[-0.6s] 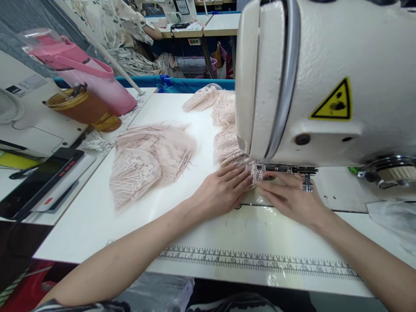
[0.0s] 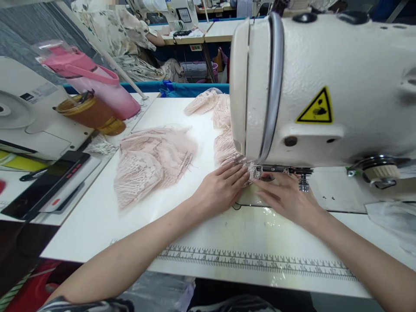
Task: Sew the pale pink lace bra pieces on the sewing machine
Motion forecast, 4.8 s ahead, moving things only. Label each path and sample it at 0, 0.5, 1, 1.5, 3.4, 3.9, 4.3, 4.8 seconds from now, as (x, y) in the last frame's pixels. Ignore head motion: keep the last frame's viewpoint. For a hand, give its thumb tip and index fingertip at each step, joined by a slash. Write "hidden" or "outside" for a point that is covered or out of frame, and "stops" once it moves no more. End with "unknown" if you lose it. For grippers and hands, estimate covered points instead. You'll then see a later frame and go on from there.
pale pink lace bra piece: (139, 175) (139, 175) (139, 175) (139, 175) (243, 229) (239, 200) (243, 195) (241, 188)
left hand: (244, 186)/(250, 176) (242, 186)/(249, 175) (247, 190)/(251, 176) (251, 188)/(252, 174) (258, 253)/(258, 232) (257, 209)/(261, 196) (256, 202)/(261, 189) (255, 193)/(261, 177)
right hand: (261, 192)/(254, 181) (262, 190)/(256, 178) (260, 192)/(255, 182) (261, 190)/(258, 176) (275, 182)/(264, 173) (276, 195)/(265, 205) (278, 187)/(267, 193) (272, 184)/(260, 177)

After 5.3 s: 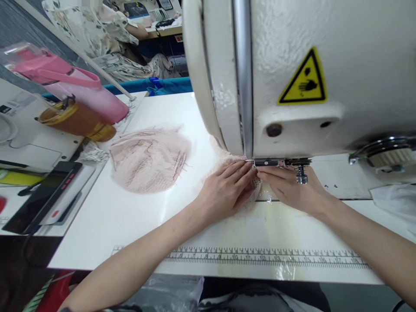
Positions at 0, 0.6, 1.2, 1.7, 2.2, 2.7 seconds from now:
pale pink lace bra piece: (234, 182) (236, 184) (237, 183) (235, 173) (233, 170) (232, 165)
left hand: (253, 188)/(257, 170) (255, 196)/(256, 175) (219, 202)/(231, 195) (248, 185)/(243, 194) (248, 194)/(257, 178) (238, 191)/(254, 176)

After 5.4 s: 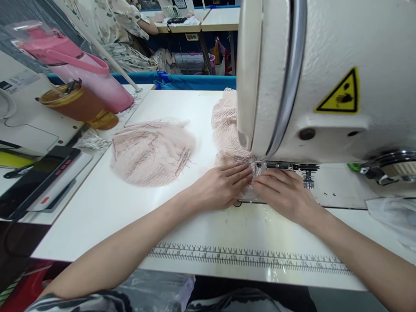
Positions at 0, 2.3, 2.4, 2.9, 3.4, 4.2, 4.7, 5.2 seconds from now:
left hand: (243, 190)/(254, 177) (243, 182)/(253, 176) (242, 182)/(253, 175) (252, 197)/(242, 197) (250, 198)/(241, 206) (248, 200)/(259, 177) (246, 197)/(259, 177) (246, 196)/(259, 175)

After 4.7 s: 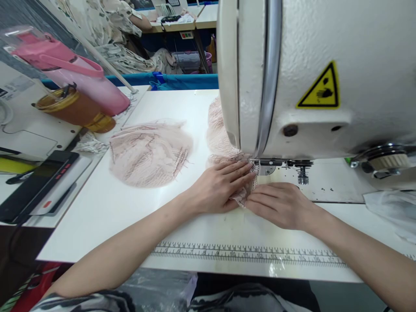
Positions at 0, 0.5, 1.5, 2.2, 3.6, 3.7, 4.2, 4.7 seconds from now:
pale pink lace bra piece: (231, 161) (231, 160) (229, 158) (227, 157) (225, 152) stops
left hand: (243, 195)/(257, 175) (244, 194)/(256, 172) (245, 195)/(259, 174) (241, 189)/(249, 179) (246, 187)/(255, 174) (245, 186)/(254, 173) (246, 186)/(252, 171) (246, 185)/(251, 169)
right hand: (253, 201)/(247, 204) (258, 197)/(250, 200) (272, 182)/(264, 187) (262, 190)/(252, 192) (265, 174)/(260, 176) (265, 173)/(259, 175) (264, 177)/(257, 171) (261, 183)/(253, 175)

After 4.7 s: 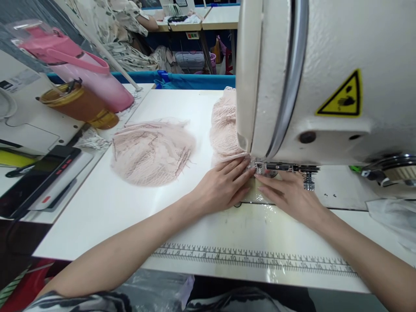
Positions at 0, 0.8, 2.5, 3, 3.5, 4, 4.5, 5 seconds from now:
pale pink lace bra piece: (229, 151) (230, 150) (232, 138) stops
pale pink lace bra piece: (152, 155) (152, 155) (148, 161) hidden (264, 233) (249, 206) (246, 204) (245, 204)
left hand: (249, 188)/(254, 172) (250, 189)/(253, 168) (116, 148)/(119, 155) (175, 189)/(168, 190) (269, 211)/(269, 194) (253, 198)/(261, 177) stops
right hand: (264, 186)/(256, 177) (264, 185)/(256, 172) (271, 176)/(272, 168) unknown

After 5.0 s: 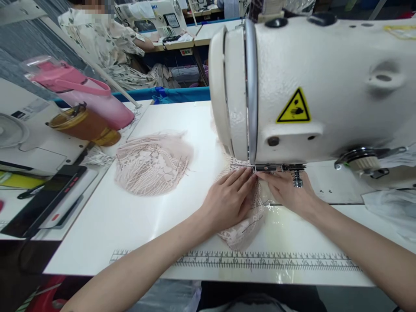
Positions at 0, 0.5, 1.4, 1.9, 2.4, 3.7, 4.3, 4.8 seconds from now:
pale pink lace bra piece: (241, 206) (243, 204) (238, 186) (235, 182) (233, 182) (235, 178) (234, 176) (233, 174)
left hand: (250, 197)/(257, 177) (254, 201)/(259, 191) (249, 216)/(247, 207) (247, 202)/(243, 209) (242, 205)/(254, 185) (248, 201)/(253, 195) (240, 192)/(247, 190) (238, 192)/(248, 185)
right hand: (268, 178)/(255, 172) (274, 187)/(264, 194) (267, 204)/(264, 205) (264, 200)/(258, 205) unknown

